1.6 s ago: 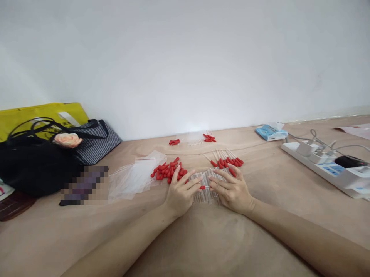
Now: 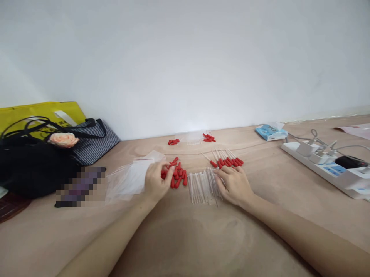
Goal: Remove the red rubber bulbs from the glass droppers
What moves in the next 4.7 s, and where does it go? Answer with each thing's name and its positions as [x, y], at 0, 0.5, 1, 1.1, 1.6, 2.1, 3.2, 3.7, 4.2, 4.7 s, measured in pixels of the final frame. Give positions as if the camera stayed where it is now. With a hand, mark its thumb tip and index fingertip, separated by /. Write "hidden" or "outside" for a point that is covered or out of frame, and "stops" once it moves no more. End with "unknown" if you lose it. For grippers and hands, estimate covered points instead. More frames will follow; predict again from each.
red rubber bulb: [213, 164] [218, 169] [224, 176] [219, 181] [210, 187] [209, 188] [234, 173] [234, 171] [236, 179] [236, 179]
clear glass dropper tube: [207, 158] [208, 159] [207, 173] [202, 180] [201, 186] [200, 188] [194, 175] [195, 181] hidden hidden
left hand: [172, 168]/[170, 167] [186, 180]/[187, 181] [187, 180]/[189, 172] [192, 184]/[195, 176] [199, 186]/[202, 185] [201, 188]/[203, 186] [196, 175]/[195, 169] [199, 178]/[197, 172] [185, 183]/[183, 184] [188, 186]/[188, 187]
right hand: [217, 176]/[214, 173] [209, 159]/[213, 162] [218, 177]/[219, 176] [216, 182]/[217, 182] [210, 187]/[208, 183] [210, 190]/[209, 187] [236, 168]/[235, 169] [234, 174]/[237, 172] [226, 162]/[230, 166] [219, 162]/[225, 164]

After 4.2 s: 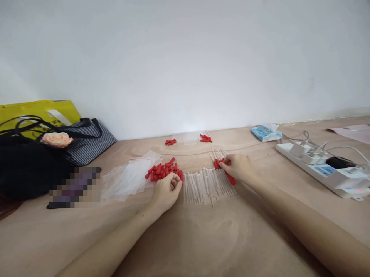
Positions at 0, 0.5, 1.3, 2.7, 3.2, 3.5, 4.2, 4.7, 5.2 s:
red rubber bulb: hidden [217, 162] [207, 186] [205, 192] [218, 180] [228, 173] [233, 175] hidden hidden
clear glass dropper tube: hidden [214, 155] [197, 187] [196, 192] [180, 183] [179, 171] [186, 184] hidden hidden
left hand: [181, 183]/[179, 185] [184, 187]/[184, 188] [196, 188]/[198, 186] [195, 192]/[199, 190] [181, 185]/[184, 185] [179, 175]/[183, 175] [191, 181]/[189, 174] [186, 177]/[185, 176] [180, 180]/[181, 181]
right hand: [222, 163]/[225, 167] [215, 163]/[221, 165] [211, 186]/[215, 188] [211, 192]/[208, 194] [219, 183]/[217, 183] [228, 169]/[226, 168] [233, 170]/[235, 177] [238, 161]/[239, 165] [233, 160]/[239, 166]

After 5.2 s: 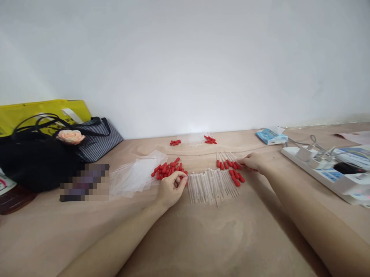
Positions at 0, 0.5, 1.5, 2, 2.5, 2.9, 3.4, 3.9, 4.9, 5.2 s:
red rubber bulb: [238, 165] [220, 178] [210, 192] [218, 179] [243, 161] [247, 167] hidden hidden hidden hidden
clear glass dropper tube: [232, 157] [204, 170] [202, 192] [188, 178] [187, 180] [189, 183] hidden hidden hidden hidden
red rubber bulb: hidden hidden hidden hidden hidden hidden [237, 164] [236, 165] [210, 187] [210, 190]
clear glass dropper tube: hidden hidden hidden hidden hidden hidden [231, 156] [230, 157] [203, 187] [203, 190]
left hand: [186, 179]/[186, 180] [196, 183]/[199, 173] [200, 191]/[205, 191] [184, 178]/[188, 177] [192, 173]/[188, 182] [195, 175]/[186, 184] [186, 185]/[177, 193] [189, 185]/[182, 192] [204, 189]/[206, 186] [203, 190]/[205, 188]
right hand: [238, 161]/[244, 167] [221, 180]/[217, 177] [216, 192]/[213, 194] [224, 180]/[219, 177] [242, 163]/[241, 163] [239, 167]/[240, 168] [242, 164]/[243, 170] [235, 164]/[240, 169] [214, 188]/[209, 185] [216, 189]/[211, 189]

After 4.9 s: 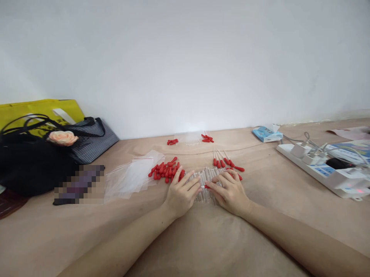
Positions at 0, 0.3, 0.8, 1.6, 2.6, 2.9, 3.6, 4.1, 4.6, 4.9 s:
red rubber bulb: [208, 186] [208, 189] [209, 190] [245, 163] hidden hidden hidden hidden hidden hidden
clear glass dropper tube: [201, 186] [200, 189] [199, 190] [183, 176] hidden hidden hidden hidden hidden hidden
red rubber bulb: hidden hidden hidden [231, 164] [231, 164] [233, 162] [209, 190] [206, 191] [207, 196] [207, 196]
clear glass dropper tube: hidden hidden hidden [225, 155] [225, 155] [226, 155] [199, 189] [198, 191] [198, 195] [198, 196]
left hand: [201, 188]/[203, 185] [200, 189]/[202, 188] [195, 189]/[199, 188] [189, 176]/[186, 172] [182, 181]/[180, 183] [181, 181]/[180, 184] [196, 191]/[199, 187] [198, 193]/[196, 192] [196, 195]/[195, 195] [195, 196]/[195, 195]
right hand: [211, 187]/[206, 185] [213, 188]/[208, 188] [218, 187]/[214, 189] [237, 163]/[238, 162] [229, 159]/[234, 165] [229, 156]/[232, 160] [208, 190]/[207, 191] [206, 193]/[204, 187] [207, 198]/[205, 194] [208, 197]/[206, 195]

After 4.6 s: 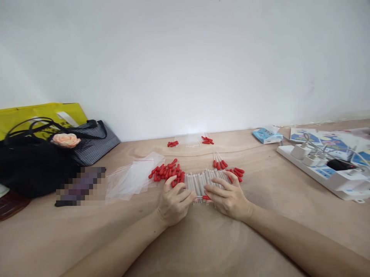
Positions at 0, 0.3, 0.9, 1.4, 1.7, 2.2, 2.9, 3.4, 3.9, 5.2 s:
red rubber bulb: [206, 198] [207, 198] [220, 184] [229, 172] [233, 172] [235, 172] hidden hidden hidden hidden
clear glass dropper tube: [198, 197] [198, 198] [181, 187] [156, 161] [152, 164] [151, 159] [193, 181] [193, 183] hidden hidden
red rubber bulb: hidden hidden hidden hidden hidden hidden hidden hidden [225, 162] [198, 181]
clear glass dropper tube: hidden hidden hidden hidden hidden hidden hidden hidden [222, 155] [208, 180]
left hand: [196, 196]/[195, 196] [195, 197]/[195, 197] [182, 188]/[184, 190] [157, 163]/[160, 166] [152, 167]/[154, 168] [155, 164]/[156, 160] [192, 182]/[197, 182] [196, 181]/[196, 180] [188, 180]/[189, 182] [197, 184]/[200, 179]
right hand: [207, 199]/[205, 195] [208, 199]/[205, 197] [220, 185]/[215, 183] [221, 173]/[226, 170] [226, 169]/[228, 172] [227, 168]/[228, 173] [220, 171]/[226, 176] [235, 165]/[240, 172] [225, 160]/[229, 164] [213, 186]/[210, 178]

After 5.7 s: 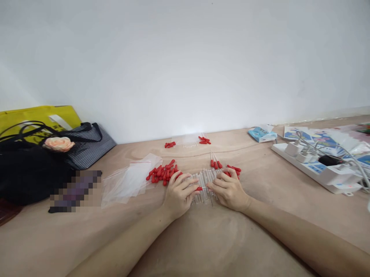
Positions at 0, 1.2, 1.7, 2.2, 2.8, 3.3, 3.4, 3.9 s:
red rubber bulb: [199, 189] [158, 170] hidden hidden hidden hidden hidden hidden
clear glass dropper tube: [206, 188] [218, 177] [215, 186] hidden hidden hidden hidden hidden
glass dropper with red bulb: [218, 162] [218, 162] [218, 162] [219, 161] [213, 159] [202, 177] [203, 179] [204, 189]
left hand: [198, 190]/[202, 188] [165, 167]/[162, 168] [179, 178]/[178, 178] [181, 179]/[181, 180] [188, 178]/[189, 172] [196, 181]/[197, 179] [196, 183]/[198, 181] [201, 191]/[202, 191]
right hand: [211, 187]/[207, 187] [218, 176]/[213, 174] [213, 186]/[213, 179] [215, 160]/[216, 158] [211, 157]/[214, 157] [212, 176]/[211, 174] [211, 181]/[208, 177] [211, 189]/[207, 188]

